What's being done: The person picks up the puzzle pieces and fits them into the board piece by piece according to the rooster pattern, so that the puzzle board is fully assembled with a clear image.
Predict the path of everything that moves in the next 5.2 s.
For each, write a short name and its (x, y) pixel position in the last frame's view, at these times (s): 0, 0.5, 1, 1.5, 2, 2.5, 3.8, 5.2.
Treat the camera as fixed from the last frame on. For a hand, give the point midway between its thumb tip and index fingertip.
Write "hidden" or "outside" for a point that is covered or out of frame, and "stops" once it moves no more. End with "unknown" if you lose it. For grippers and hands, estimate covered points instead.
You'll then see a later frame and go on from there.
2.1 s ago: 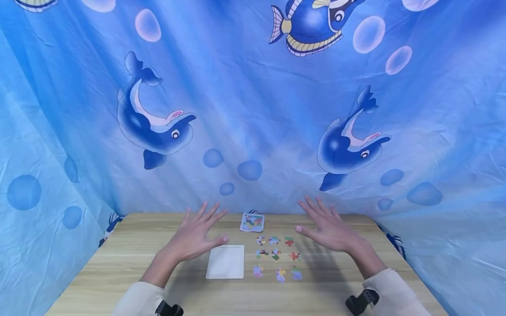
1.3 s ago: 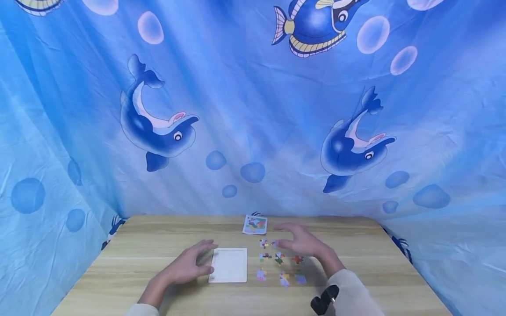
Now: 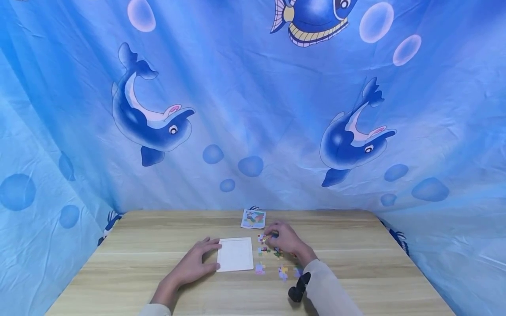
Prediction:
rooster head puzzle piece: (263, 238) (260, 238) (234, 243) (226, 246) stops
right hand: (261, 241) (257, 241) (234, 245) (225, 248) (223, 247) (223, 247) (253, 259) (256, 253)

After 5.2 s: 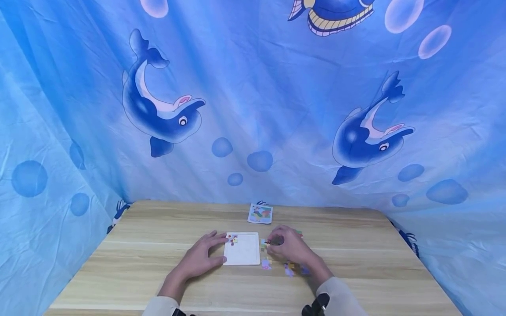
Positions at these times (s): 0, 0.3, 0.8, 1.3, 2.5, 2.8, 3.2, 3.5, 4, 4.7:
green and brown edge puzzle piece: (266, 245) (257, 245) (238, 246) (233, 247) stops
right hand: (263, 249) (254, 247) (235, 249) (229, 252) (229, 249) (245, 249) (263, 264) (264, 270) (264, 271) (258, 266)

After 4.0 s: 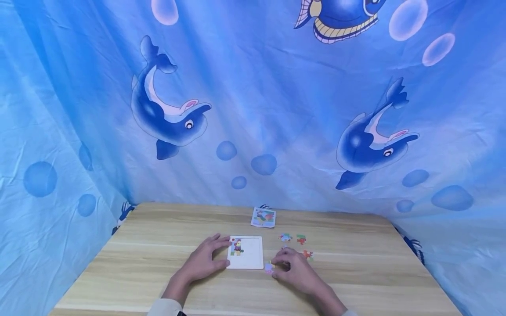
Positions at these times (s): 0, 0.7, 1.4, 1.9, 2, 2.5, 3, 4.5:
purple corner puzzle piece: (270, 268) (266, 264) (239, 258) stops
right hand: (267, 274) (262, 269) (236, 262) (233, 264) (233, 264) (231, 261) (230, 263) (282, 239)

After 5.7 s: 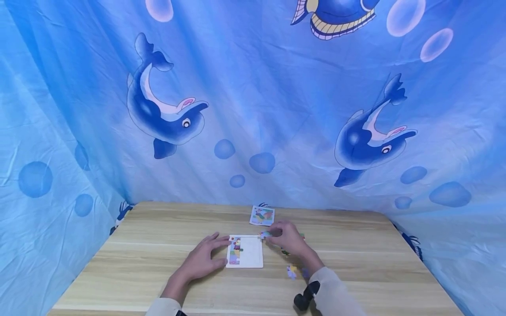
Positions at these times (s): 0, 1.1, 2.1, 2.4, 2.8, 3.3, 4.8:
light blue edge puzzle piece: (266, 235) (247, 240) stops
green and red corner puzzle piece: (300, 236) (300, 236) (300, 236) (300, 236) (300, 236) (300, 237) (269, 239)
right hand: (262, 237) (242, 243) (243, 241) (261, 237) (297, 236) (299, 238) (267, 239)

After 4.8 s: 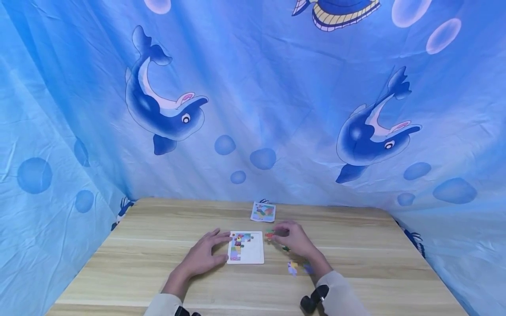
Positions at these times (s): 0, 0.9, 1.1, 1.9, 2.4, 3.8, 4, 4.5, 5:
green and red corner puzzle piece: (270, 236) (256, 238) stops
rooster body puzzle piece: (285, 248) hidden hidden hidden hidden (286, 246) (286, 244) (268, 243) (251, 246)
right hand: (267, 236) (253, 239) (252, 239) (250, 239) (252, 239) (284, 249) (283, 248) (265, 246) (248, 248)

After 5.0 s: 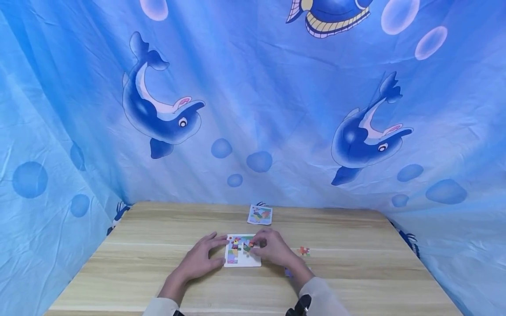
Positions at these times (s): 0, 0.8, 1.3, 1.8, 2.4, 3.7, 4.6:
purple and yellow edge puzzle piece: (288, 272) (288, 272) (288, 272) (288, 272) (288, 272) (290, 270) (278, 264)
right hand: (245, 251) (239, 252) (238, 251) (238, 252) (257, 249) (288, 274) (275, 268)

